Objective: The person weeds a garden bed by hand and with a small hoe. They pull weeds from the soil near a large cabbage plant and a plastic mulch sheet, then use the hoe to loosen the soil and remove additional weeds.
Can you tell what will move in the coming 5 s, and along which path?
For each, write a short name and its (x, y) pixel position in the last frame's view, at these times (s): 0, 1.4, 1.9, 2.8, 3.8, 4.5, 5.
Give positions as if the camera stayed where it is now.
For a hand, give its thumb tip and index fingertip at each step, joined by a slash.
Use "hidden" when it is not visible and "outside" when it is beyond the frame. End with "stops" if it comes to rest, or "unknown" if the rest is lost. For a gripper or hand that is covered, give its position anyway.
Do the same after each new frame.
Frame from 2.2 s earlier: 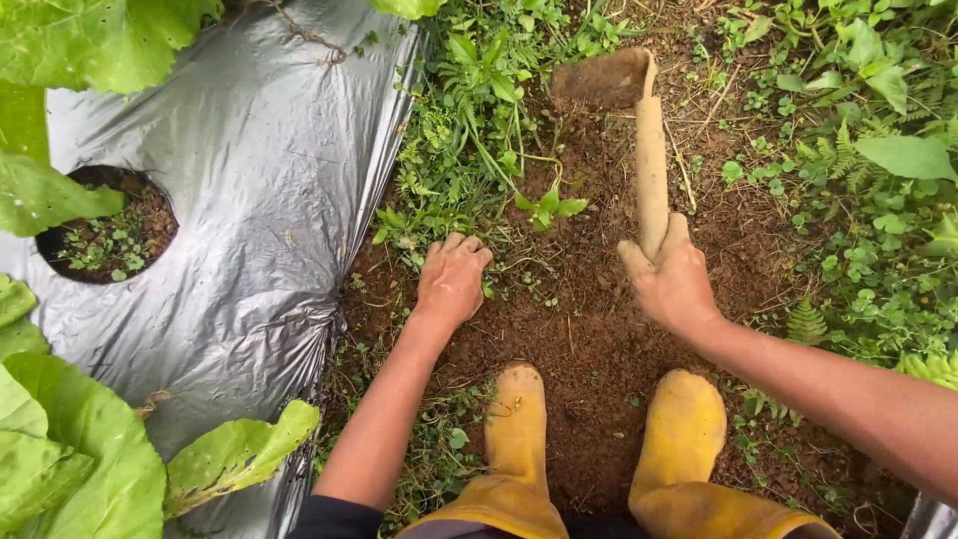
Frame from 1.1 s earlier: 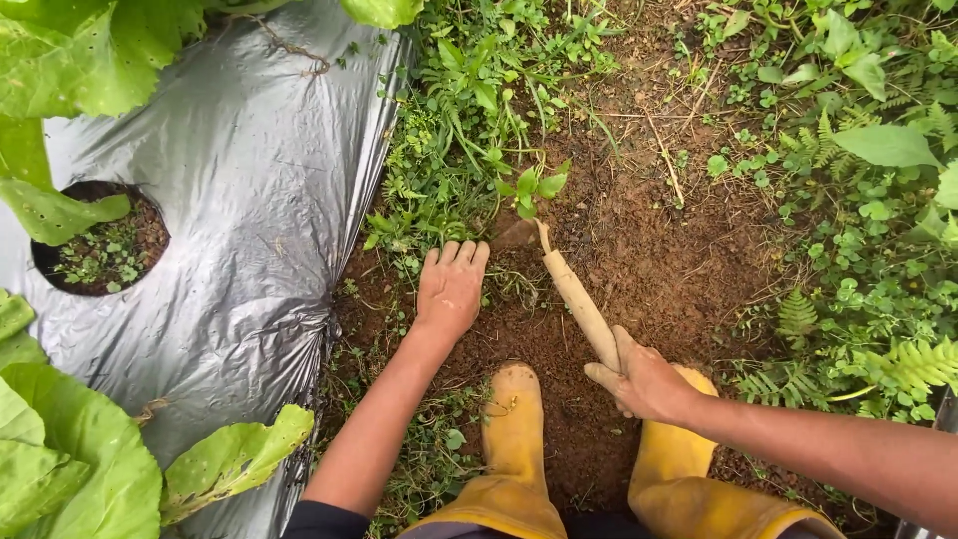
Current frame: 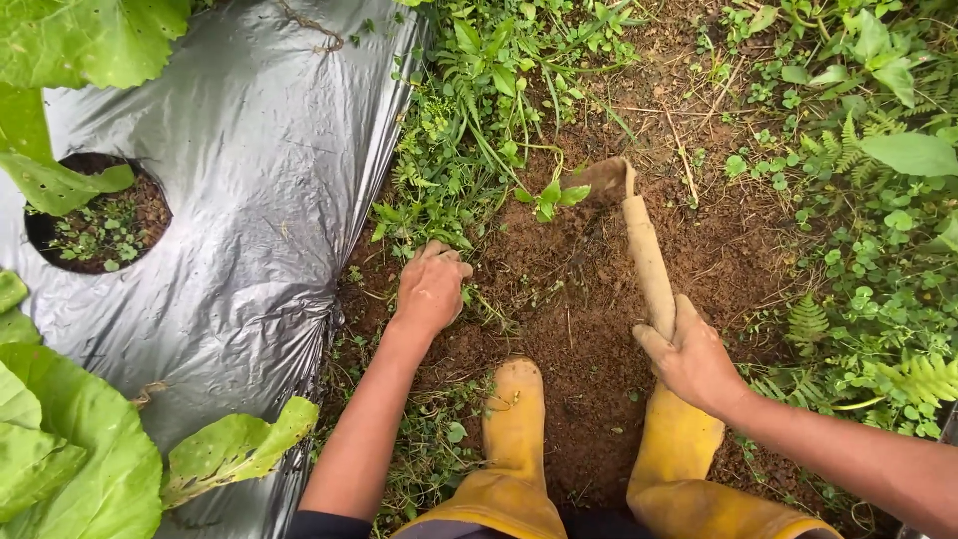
small hoe with wooden handle: (641, 240) (578, 271) (627, 246) (627, 197) (568, 127) (613, 129) (542, 154)
bunch of green weeds: (472, 156) (472, 156) (472, 156) (468, 170) (477, 190) (476, 214) (476, 224)
left hand: (447, 292)/(464, 285) (421, 290)/(449, 274) (605, 230)/(622, 210) (483, 164)/(468, 142) (491, 229)/(497, 224) (482, 274)/(486, 248) (479, 286)/(488, 255)
right hand: (650, 329)/(661, 322) (610, 367)/(634, 333) (617, 311)/(634, 313) (621, 277)/(657, 254) (571, 207)/(576, 205) (610, 218)/(624, 195) (560, 224)/(561, 212)

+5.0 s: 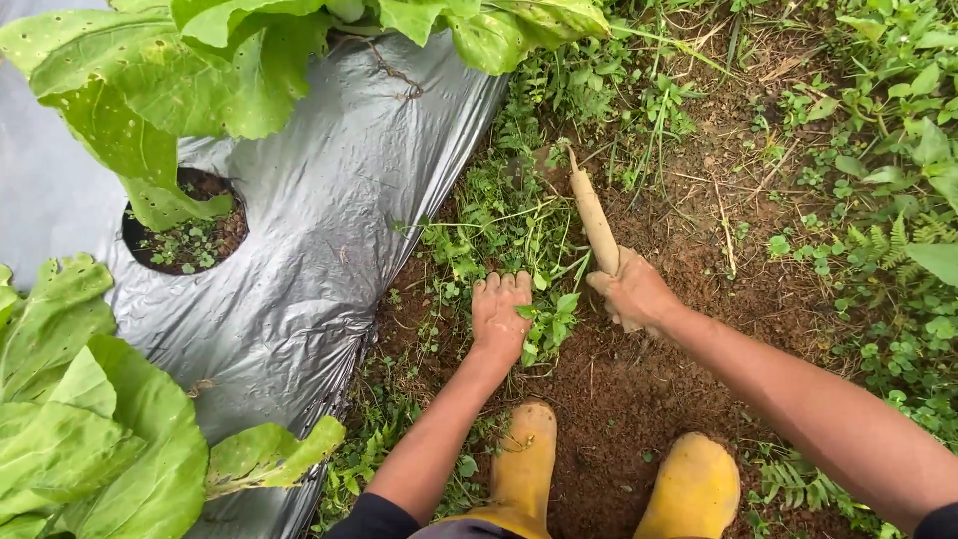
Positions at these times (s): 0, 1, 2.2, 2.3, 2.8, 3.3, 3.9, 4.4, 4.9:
small hoe with wooden handle: (590, 210) (660, 188) (615, 245) (604, 274) (660, 200) (618, 295) (604, 326) stops
bunch of green weeds: (516, 266) (523, 288) (519, 299) (518, 303) (518, 327) (509, 342) stops
left hand: (510, 326)/(523, 297) (519, 301)/(525, 266) (507, 321)/(528, 299) (508, 330)/(526, 308) (509, 351)/(527, 328) (478, 374)/(518, 342) (477, 376)/(513, 342) (516, 247)/(496, 196) (480, 182)/(476, 192)
right hand: (599, 279)/(601, 266) (632, 270)/(640, 268) (609, 321)/(619, 308) (603, 352)/(614, 339) (625, 277)/(636, 276) (613, 373)/(631, 356) (617, 406)/(630, 385) (612, 403)/(632, 369) (614, 406)/(631, 375)

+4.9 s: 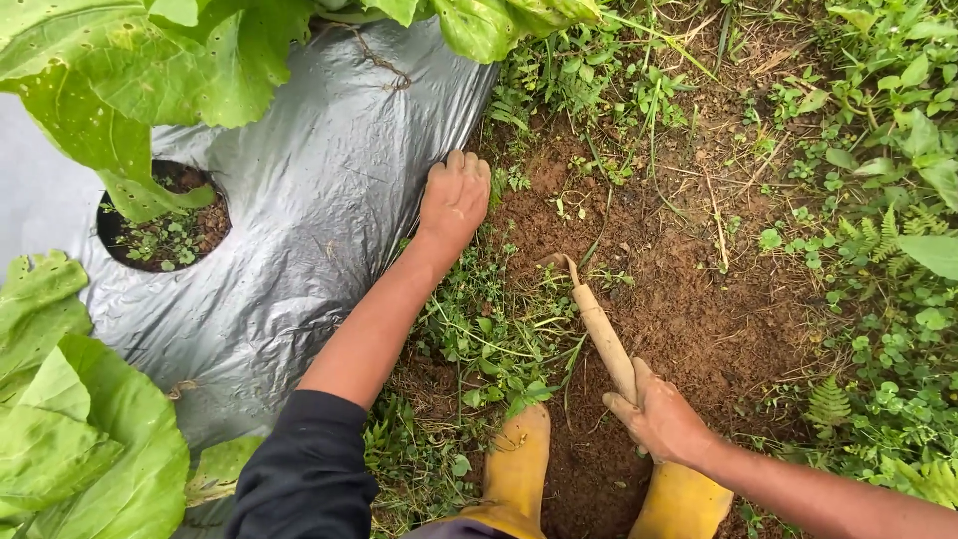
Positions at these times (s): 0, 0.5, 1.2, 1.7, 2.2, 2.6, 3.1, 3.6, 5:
bunch of green weeds: (498, 338) (502, 336) (502, 338) (502, 338) (502, 338) (502, 338) (513, 349) (518, 348) (538, 382)
left hand: (469, 175)/(465, 186) (484, 290)/(493, 262) (457, 199)/(443, 205) (455, 242)/(449, 252) (456, 278)/(472, 213) (423, 255)/(480, 233) (494, 329)/(491, 310) (477, 329)/(464, 262) (511, 388)/(519, 345)
right hand: (605, 400)/(623, 368) (604, 398)/(630, 358) (606, 399)/(627, 363) (606, 402)/(635, 357) stops

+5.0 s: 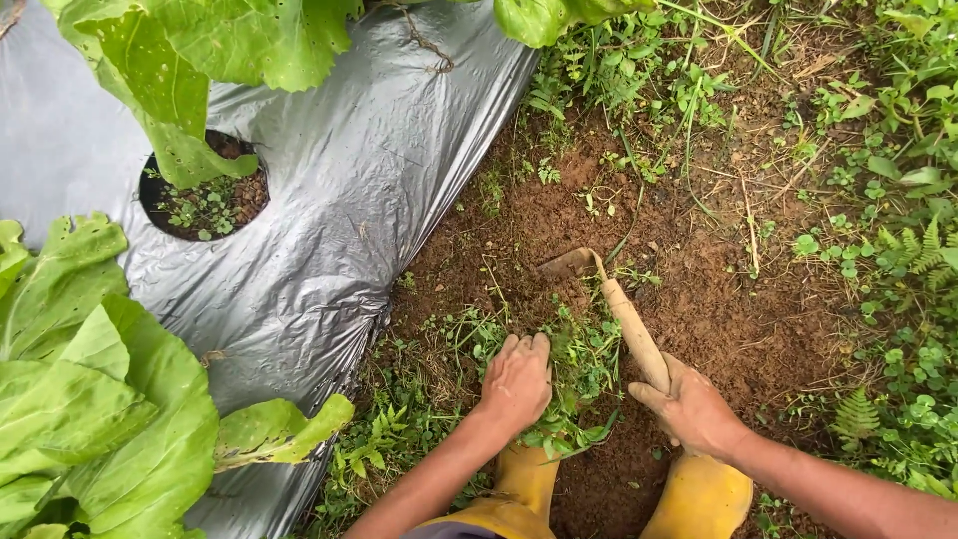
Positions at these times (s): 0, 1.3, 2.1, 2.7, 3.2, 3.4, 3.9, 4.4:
small hoe with wooden handle: (626, 314) (576, 232) (592, 307) (613, 328) (628, 360) (550, 304) (515, 316) (613, 247)
bunch of green weeds: (557, 374) (563, 380) (569, 387) (561, 378) (550, 360) (461, 318) (445, 328) (448, 328)
left hand: (530, 379)/(541, 336) (555, 377)/(549, 370) (558, 379)/(552, 373) (563, 401)/(605, 355) (553, 380)/(579, 334) (471, 338)/(492, 281) (474, 364)/(464, 295) (469, 371)/(455, 320)
right hand: (631, 389)/(660, 349) (581, 303)/(606, 301) (648, 370)/(655, 338) (653, 404)/(664, 356) (651, 454)/(657, 420) (586, 398)/(606, 352) (548, 382)/(551, 364) (608, 323)/(612, 319)

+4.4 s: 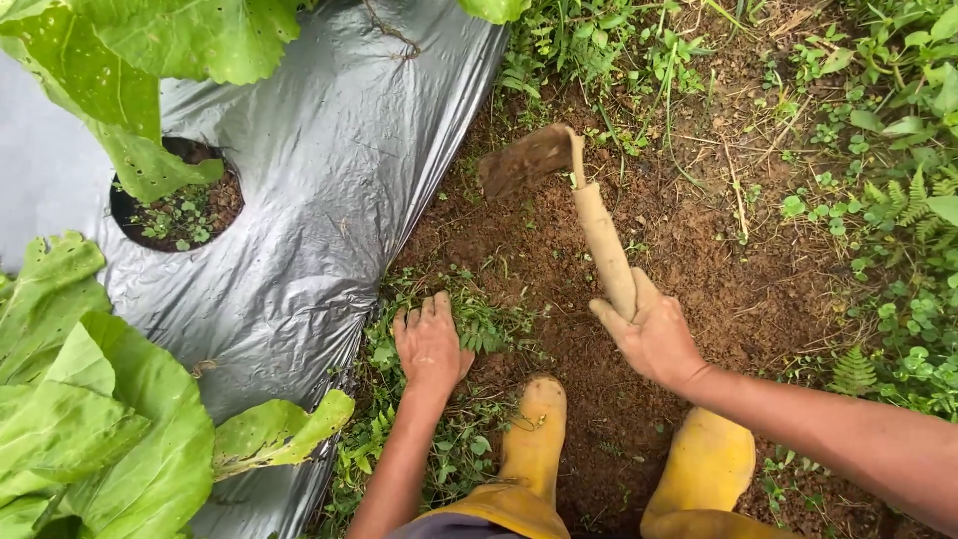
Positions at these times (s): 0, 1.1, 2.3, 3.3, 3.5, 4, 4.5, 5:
small hoe with wooden handle: (597, 225) (665, 153) (726, 213) (682, 262) (683, 243) (623, 202) (685, 297) (746, 226)
left hand: (467, 362)/(449, 313) (589, 265)/(581, 239) (629, 318)/(630, 273) (612, 343)/(623, 310) (610, 349)/(622, 316) (613, 351)/(623, 316) (619, 353)/(627, 331) (635, 330)/(630, 287)
right hand: (599, 302)/(603, 297) (660, 236)/(674, 219) (709, 297)/(731, 278) (691, 349)/(718, 312) (683, 322)/(707, 297) (652, 280)/(664, 245) (722, 376)/(737, 372) (740, 310)/(750, 291)

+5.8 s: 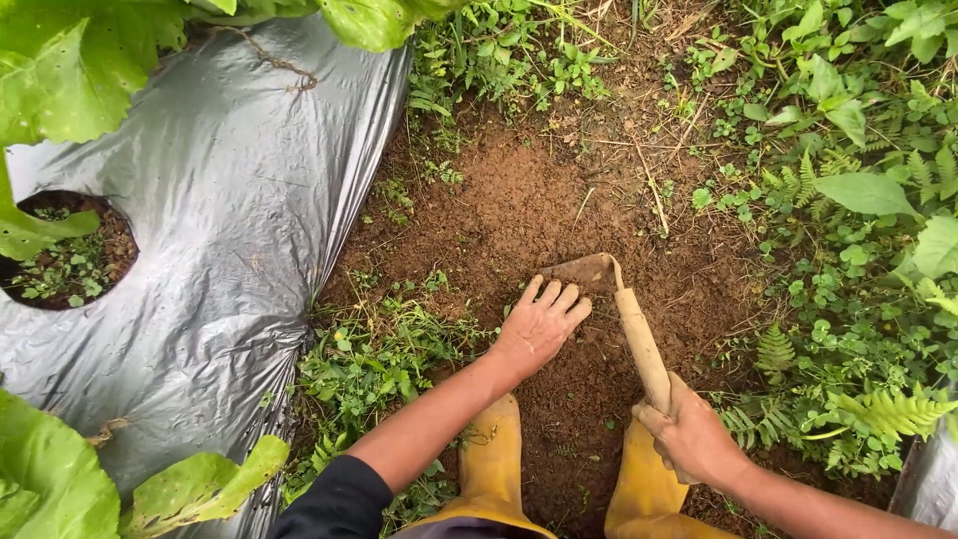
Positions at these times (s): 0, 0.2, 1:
small hoe with wooden handle: (636, 329) (602, 317) (538, 216)
left hand: (551, 320)/(587, 300) (523, 313)/(549, 289) (424, 304)/(402, 280)
right hand: (637, 410)/(646, 383) (600, 399)/(606, 387) (517, 303)/(521, 301)

